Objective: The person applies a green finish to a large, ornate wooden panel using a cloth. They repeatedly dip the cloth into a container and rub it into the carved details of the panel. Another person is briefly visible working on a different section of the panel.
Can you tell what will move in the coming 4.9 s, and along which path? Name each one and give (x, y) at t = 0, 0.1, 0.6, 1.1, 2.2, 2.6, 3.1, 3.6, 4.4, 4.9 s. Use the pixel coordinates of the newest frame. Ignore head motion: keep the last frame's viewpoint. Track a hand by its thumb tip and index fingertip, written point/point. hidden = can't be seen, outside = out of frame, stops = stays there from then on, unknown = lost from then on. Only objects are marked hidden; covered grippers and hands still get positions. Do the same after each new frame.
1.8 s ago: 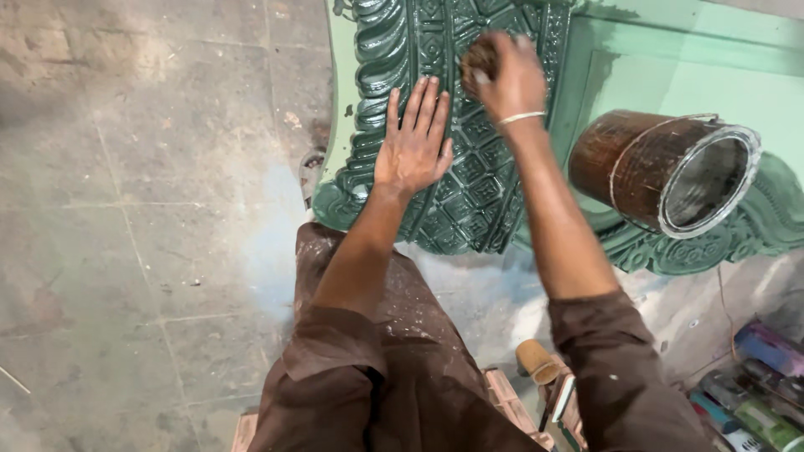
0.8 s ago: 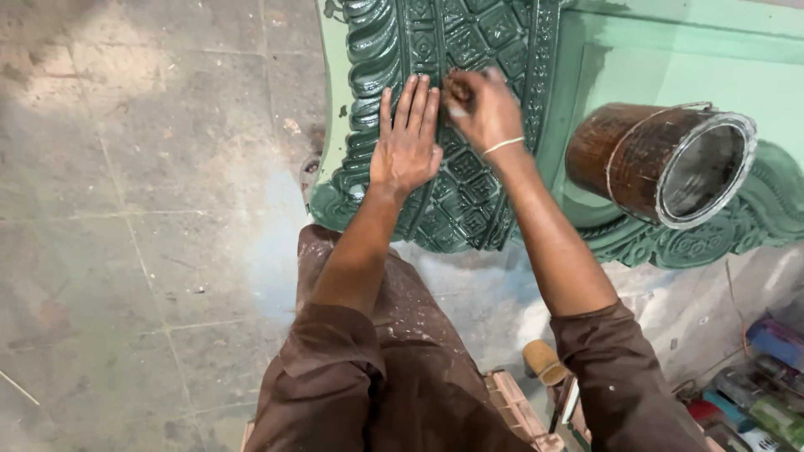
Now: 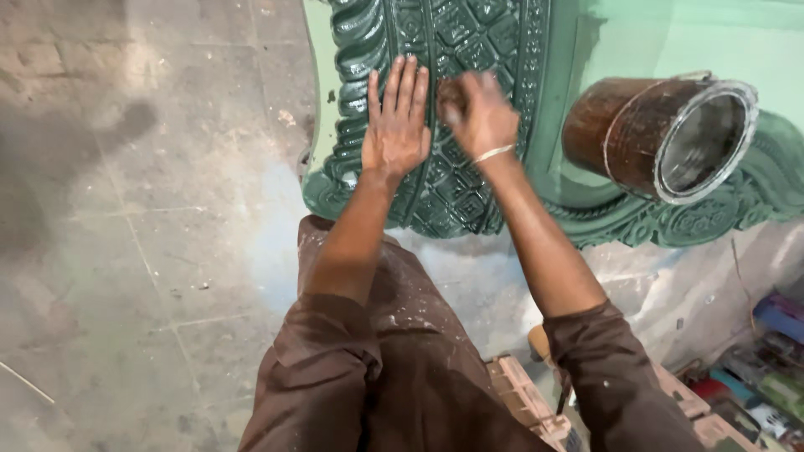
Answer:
brown wadded cloth: (451, 99) (448, 101) (451, 139) (449, 147) (457, 192) (429, 201) (445, 210) (660, 212) (695, 101) (689, 93)
left hand: (425, 127)/(421, 66) (425, 127)/(420, 66) (424, 125)/(424, 68) (423, 128)/(425, 71) (423, 130)/(432, 79) (420, 131)/(433, 82) (422, 129)/(433, 79) (443, 138)/(446, 83) (479, 160)/(470, 119) (494, 163)/(490, 118)
right hand: (447, 107)/(456, 86) (452, 112)/(458, 89) (447, 148)/(453, 127) (442, 158)/(451, 139) (446, 186)/(455, 176) (429, 192)/(448, 187) (443, 204)/(458, 189) (668, 211)/(684, 173) (691, 104)/(692, 105) (670, 121)/(690, 73)

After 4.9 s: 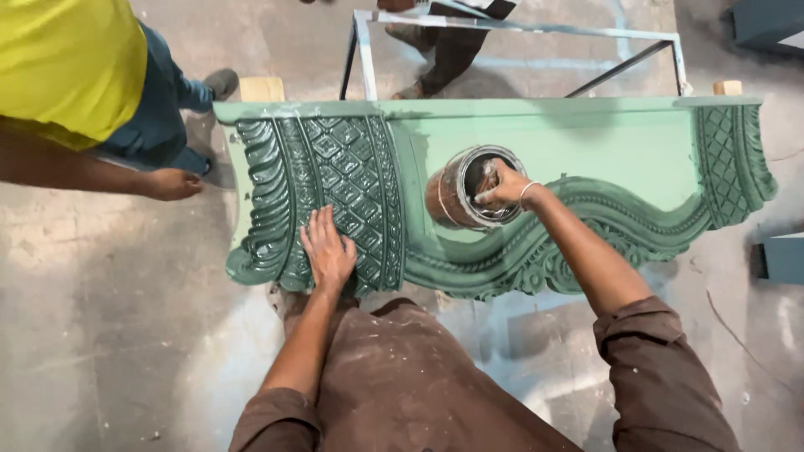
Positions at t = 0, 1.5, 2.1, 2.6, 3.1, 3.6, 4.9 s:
brown wadded cloth: (487, 180) (478, 176) (473, 182) (497, 177) (487, 186) (421, 241) (377, 286)
left hand: (344, 236)/(326, 204) (406, 232)/(405, 207) (457, 231)/(458, 194) (454, 238)/(460, 193) (452, 226)/(452, 197) (417, 264)/(412, 220) (358, 327)/(383, 302)
right hand: (480, 197)/(486, 168) (477, 190)/(476, 169) (472, 188)/(464, 182) (495, 168)/(491, 167) (491, 189)/(477, 175) (444, 243)/(430, 221) (373, 316)/(367, 301)

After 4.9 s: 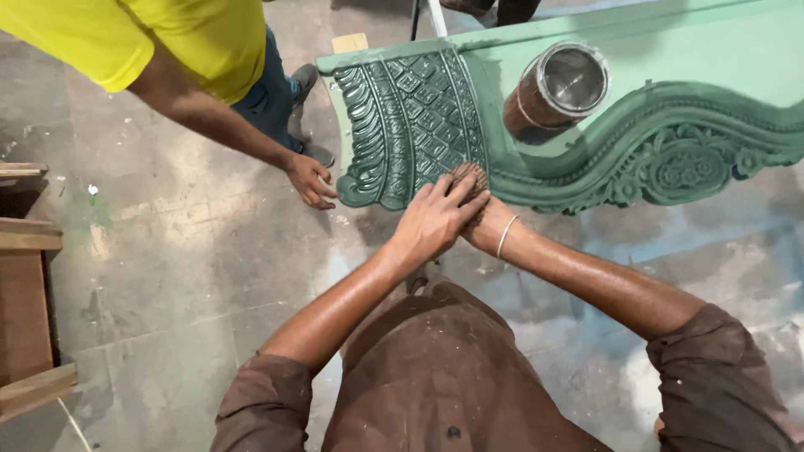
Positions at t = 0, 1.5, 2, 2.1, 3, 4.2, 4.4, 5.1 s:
brown wadded cloth: (470, 188) (487, 206) (395, 175) (379, 181) (379, 164) (398, 175) (385, 128) (370, 157)
left hand: (457, 217)/(481, 190) (311, 165)/(293, 158) (335, 171)/(329, 163) (349, 167)/(344, 164) (354, 168)/(357, 175) (346, 171)/(348, 176) (350, 169)/(346, 171) (347, 163)/(341, 164)
right hand: (464, 226)/(456, 215) (496, 203)/(492, 203) (395, 180)/(397, 164) (380, 189)/(386, 173) (390, 167)/(381, 156) (403, 176)/(399, 162) (385, 136)/(379, 122) (376, 156)/(372, 146)

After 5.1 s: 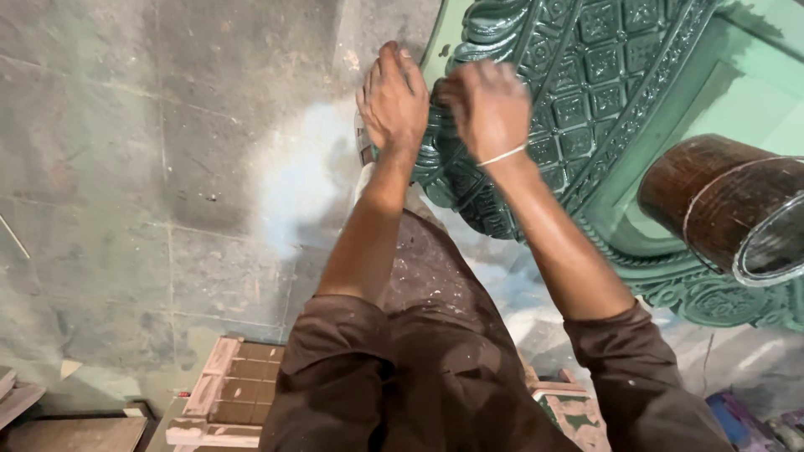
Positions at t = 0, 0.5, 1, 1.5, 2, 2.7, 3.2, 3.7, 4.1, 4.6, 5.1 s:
brown wadded cloth: (450, 93) (485, 64) (476, 17) (499, 2) outside outside outside outside outside (507, 14) outside
left hand: (403, 57)/(391, 43) (405, 55)/(394, 46) (409, 53)/(398, 50) (411, 52)/(397, 44) (432, 65)/(408, 22) (434, 73)/(407, 25) (431, 74)/(403, 27) (431, 67)/(404, 19) (428, 66)/(403, 18) (427, 62)/(402, 17) (426, 67)/(400, 25)
right hand: (460, 97)/(467, 77) (492, 63)/(502, 42) (484, 22)/outside (508, 33)/outside outside outside outside outside outside (506, 21)/outside outside

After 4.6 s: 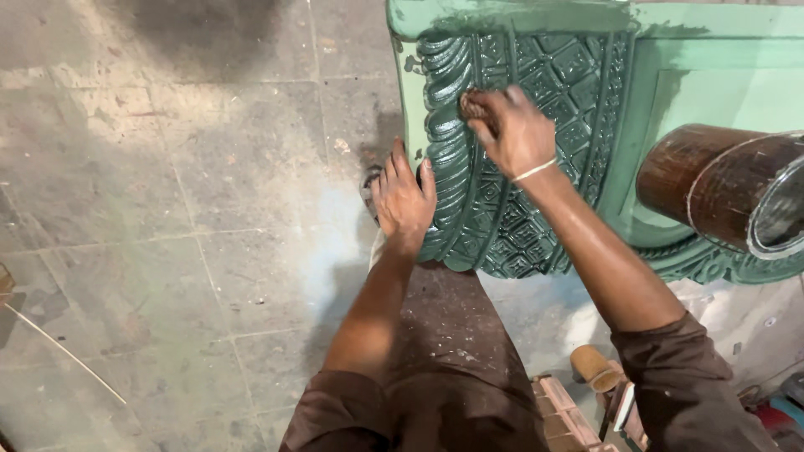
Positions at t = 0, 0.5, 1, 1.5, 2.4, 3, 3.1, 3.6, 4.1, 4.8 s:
brown wadded cloth: (475, 108) (474, 14) (581, 8) (607, 2) (600, 21) (596, 35) (588, 44) (587, 41) (565, 32) (552, 41)
left hand: (426, 161)/(396, 137) (427, 163)/(396, 140) (426, 164)/(393, 140) (417, 162)/(384, 138) (458, 181)/(454, 144) (489, 135)/(492, 93) (473, 148)/(472, 109) (478, 150)/(477, 110) (482, 154)/(477, 114) (483, 157)/(478, 118)
right hand: (476, 113)/(479, 94) (469, 32)/(468, 4) (570, 23)/outside (606, 28)/outside unknown

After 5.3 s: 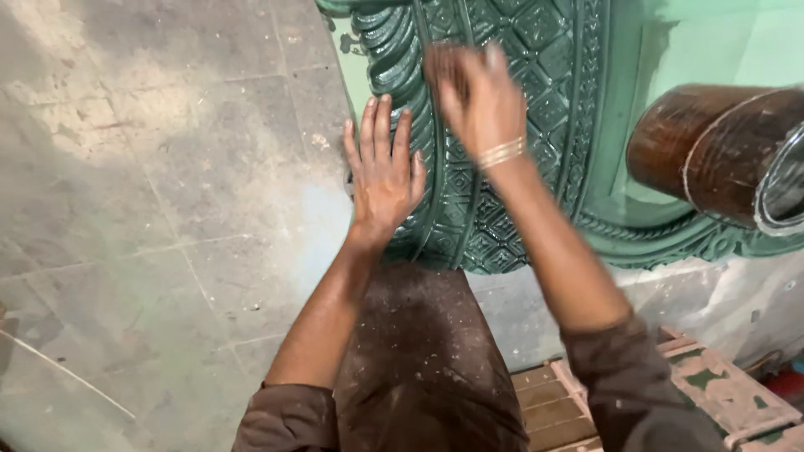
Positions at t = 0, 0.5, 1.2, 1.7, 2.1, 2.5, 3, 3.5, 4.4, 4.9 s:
brown wadded cloth: (445, 68) (444, 46) (527, 162) (508, 209) (487, 223) (491, 227) (503, 230) (481, 249) (518, 228) (488, 234)
left hand: (415, 150)/(405, 104) (409, 151)/(406, 104) (428, 186)/(433, 151) (453, 217)/(447, 184) (455, 222)/(449, 185) (455, 223)/(449, 186) (451, 220)/(448, 186) (450, 219)/(447, 185) stops
right hand: (448, 86)/(458, 60) (456, 53)/(470, 30) (515, 194)/(517, 164) (506, 221)/(499, 215) (491, 230)/(493, 213) (493, 237)/(501, 221) (488, 236)/(494, 216) (476, 261)/(482, 251) (514, 244)/(506, 224) (498, 241)/(485, 227)

